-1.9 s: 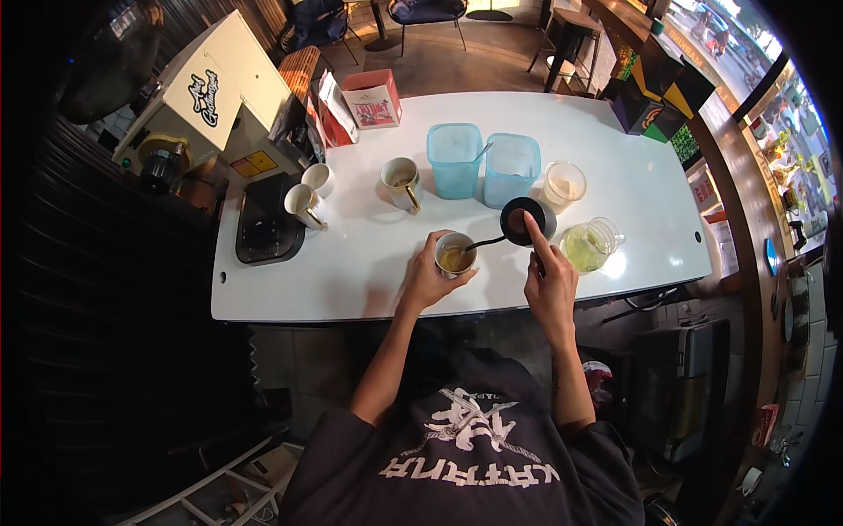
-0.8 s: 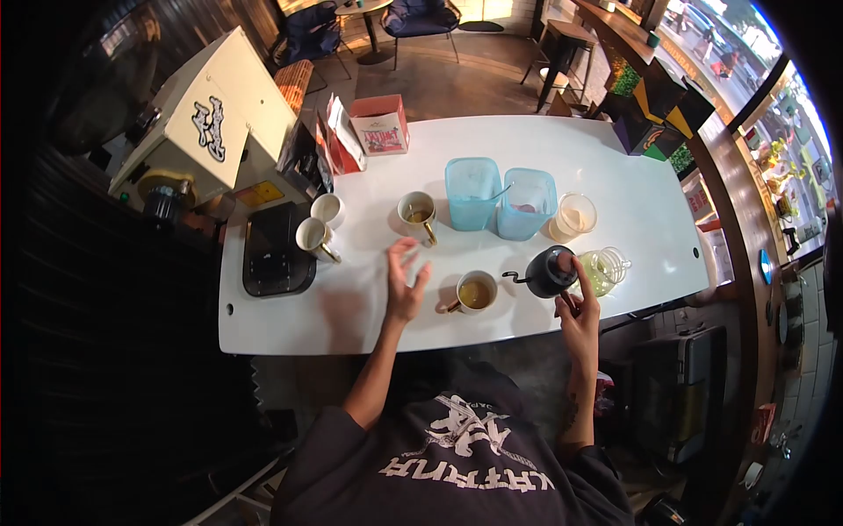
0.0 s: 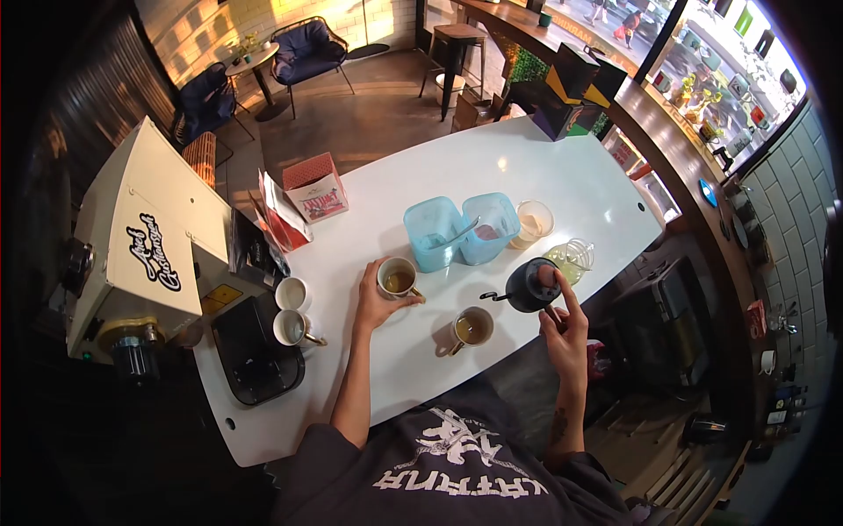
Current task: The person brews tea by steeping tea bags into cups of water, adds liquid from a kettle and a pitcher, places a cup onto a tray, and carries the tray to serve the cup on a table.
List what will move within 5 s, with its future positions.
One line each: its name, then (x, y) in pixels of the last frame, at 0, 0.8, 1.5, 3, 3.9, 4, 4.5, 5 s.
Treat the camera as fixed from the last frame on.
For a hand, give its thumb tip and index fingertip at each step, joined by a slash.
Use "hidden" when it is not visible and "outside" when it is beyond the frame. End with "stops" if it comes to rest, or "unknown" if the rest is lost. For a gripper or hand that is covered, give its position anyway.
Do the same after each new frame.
black gooseneck kettle: (532, 285) (504, 283) (548, 305) outside outside outside outside outside
white mug with gold handle: (396, 277) (420, 315) (415, 312) outside outside outside outside outside
left hand: (420, 299)/(392, 260) (444, 338)/(420, 299) (439, 335)/(421, 293) outside outside outside outside outside
right hand: (542, 320)/(556, 273) (513, 317)/(522, 272) (549, 337)/(575, 300) outside outside outside outside outside

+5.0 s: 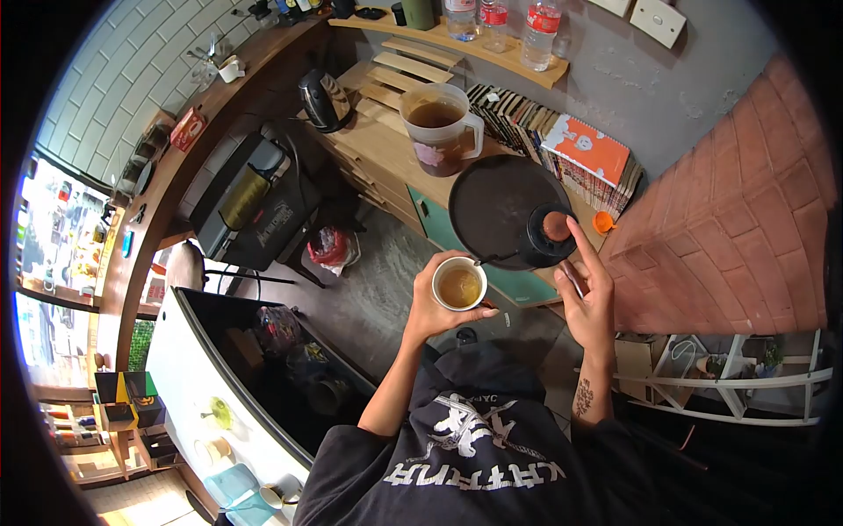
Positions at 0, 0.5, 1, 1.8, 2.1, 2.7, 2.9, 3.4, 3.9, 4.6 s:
black gooseneck kettle: (549, 235) (527, 221) (514, 214) hidden hidden hidden hidden hidden hidden hidden
white mug with gold handle: (458, 284) (414, 236) (354, 156) (368, 122) (374, 119) (372, 113) (371, 114) (368, 113) (361, 114) (357, 118)
clear plastic pitcher of tea: (439, 129) (439, 129) (439, 129) (445, 126) (442, 128) (419, 114) (412, 111) (403, 111) (395, 111) (387, 112)
left hand: (494, 310)/(467, 256) (447, 257)/(421, 213) (374, 171)/(362, 139) (386, 133)/(371, 112) (392, 128)/(375, 109) (389, 120)/(372, 102) (384, 121)/(370, 101) (378, 117)/(368, 100) (371, 118)/(360, 103) (367, 121)/(356, 107)
right hand: (562, 274)/(570, 224) (529, 241)/(549, 212) (512, 227)/(534, 206) (475, 121)/(475, 130) (473, 115)/(468, 135) (447, 98)/(449, 113) (437, 93)/(443, 108) (425, 91)/(431, 107) (411, 88)/(417, 102) (401, 87)/(408, 102)

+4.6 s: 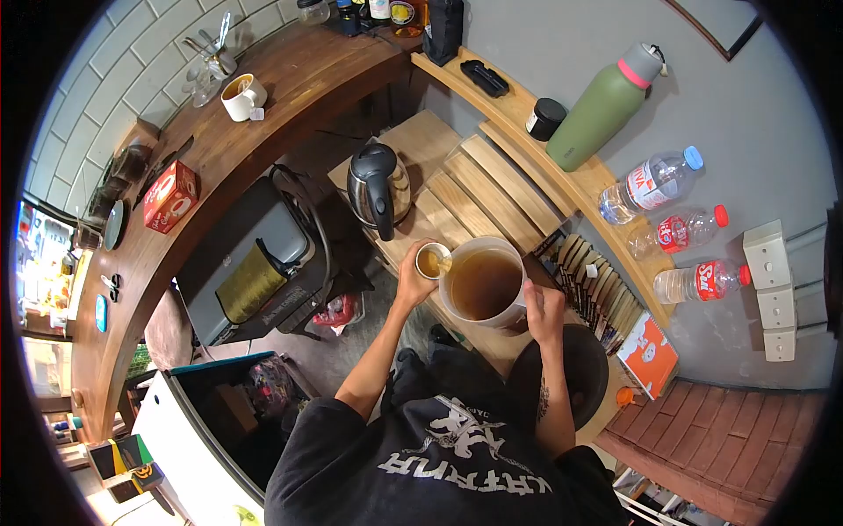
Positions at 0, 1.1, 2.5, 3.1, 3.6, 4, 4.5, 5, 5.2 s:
black gooseneck kettle: hidden hidden (576, 405) (569, 397) (487, 440) outside outside outside outside
white mug with gold handle: (433, 260) (444, 265) (472, 391) (464, 460) outside outside outside stops
clear plastic pitcher of tea: (483, 283) (525, 295) (532, 306) stops
left hand: (447, 271)/(434, 242) (471, 283)/(449, 245) (487, 417)/(488, 376) (496, 466)/(469, 438) outside outside outside outside outside
right hand: (525, 284)/(522, 297) (572, 307)/(558, 318) (573, 419)/(600, 411) (555, 415)/(585, 394) (499, 444)/(501, 428) outside outside outside outside

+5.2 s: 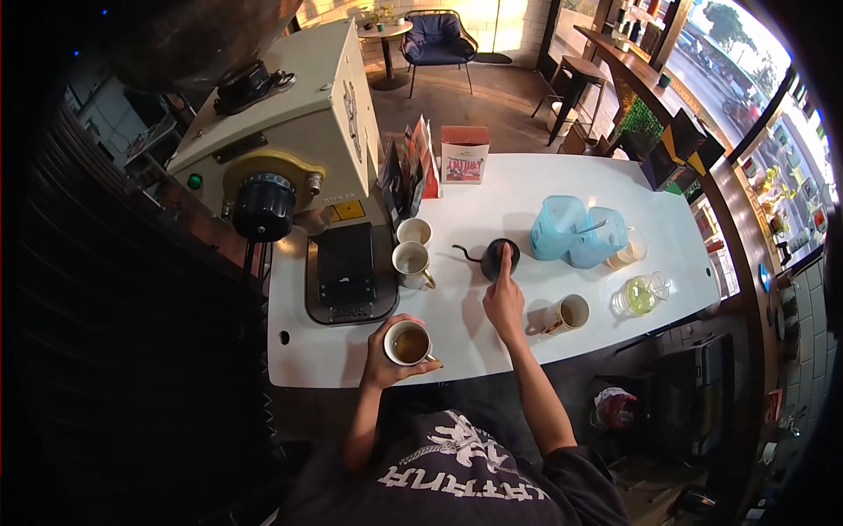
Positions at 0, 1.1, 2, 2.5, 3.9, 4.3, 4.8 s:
black gooseneck kettle: (499, 259) (507, 233) (492, 227) stops
white mug with gold handle: (407, 343) (481, 319) (471, 316) (494, 314) (507, 310) (510, 306) (513, 302)
left hand: (438, 366)/(418, 326) (501, 347)/(497, 306) (490, 343)/(486, 301) (510, 342)/(511, 300) (511, 341)/(515, 293) (513, 333)/(520, 290) (506, 335)/(505, 262)
right hand: (494, 289)/(511, 245) (523, 326)/(520, 307) (509, 277)/(514, 270) (584, 321)/(590, 306) (557, 334)/(567, 334) (558, 329)/(556, 333) (550, 334)/(548, 337)

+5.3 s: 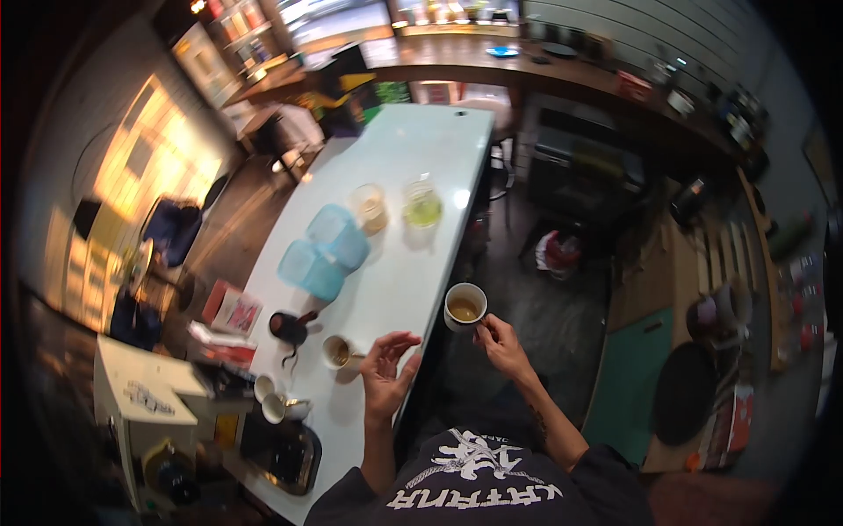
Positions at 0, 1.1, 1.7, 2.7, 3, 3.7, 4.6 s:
white mug with gold handle: (465, 305) (695, 405) (691, 396) (693, 395) (701, 395) (659, 455) outside
round dark serving tray: (685, 392) (702, 390) (701, 390) (702, 391) (717, 386) (681, 450) outside
left hand: (419, 355)/(406, 333) (668, 365)/(652, 361) (672, 362)/(657, 366) (669, 349)/(653, 363) (682, 341)/(667, 352) (701, 387)/(686, 383) outside
right hand: (477, 326)/(478, 335) (690, 414)/(686, 416) (687, 405)/(684, 407) (695, 408)/(689, 410) (699, 407)/(695, 411) (621, 525)/(616, 524) outside

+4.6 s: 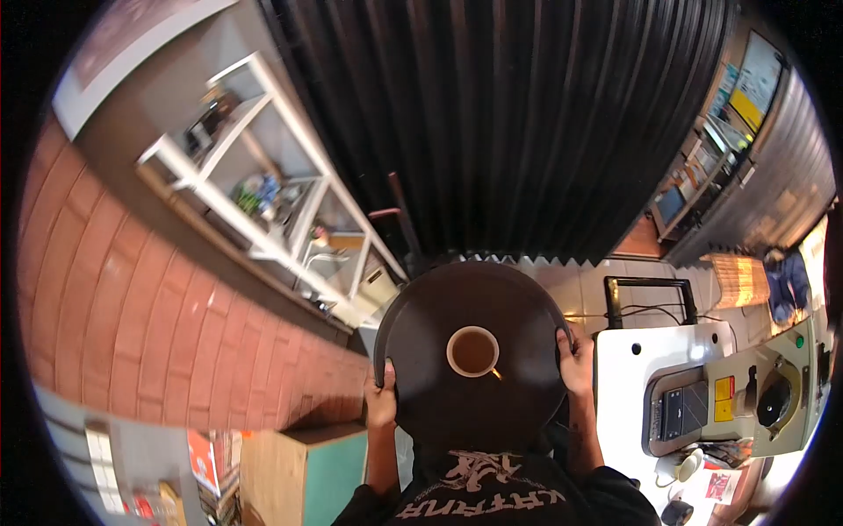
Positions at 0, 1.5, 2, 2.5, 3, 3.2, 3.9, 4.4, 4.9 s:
white mug with gold handle: (473, 351) (674, 210) (721, 231) (761, 264) (788, 310) (795, 320) (809, 337) (813, 319) (813, 307)
round dark serving tray: (473, 356) (673, 212) (720, 232) (760, 263) (788, 309) (795, 320) (809, 337) (813, 319) (813, 308)
left hand: (386, 364)/(393, 365) (656, 173)/(653, 179) (714, 198)/(710, 203) (760, 237)/(756, 241) (790, 284)/(786, 286) (799, 296)/(795, 298) (810, 315)/(806, 319) (808, 294)/(804, 297) (808, 286)/(802, 286)
right hand: (559, 333)/(555, 323) (699, 257)/(698, 258) (731, 272)/(730, 273) (765, 298)/(763, 300) (789, 342)/(788, 343) (794, 353)/(793, 354) (810, 361)/(809, 363) (819, 340)/(817, 342) (821, 327)/(818, 329)

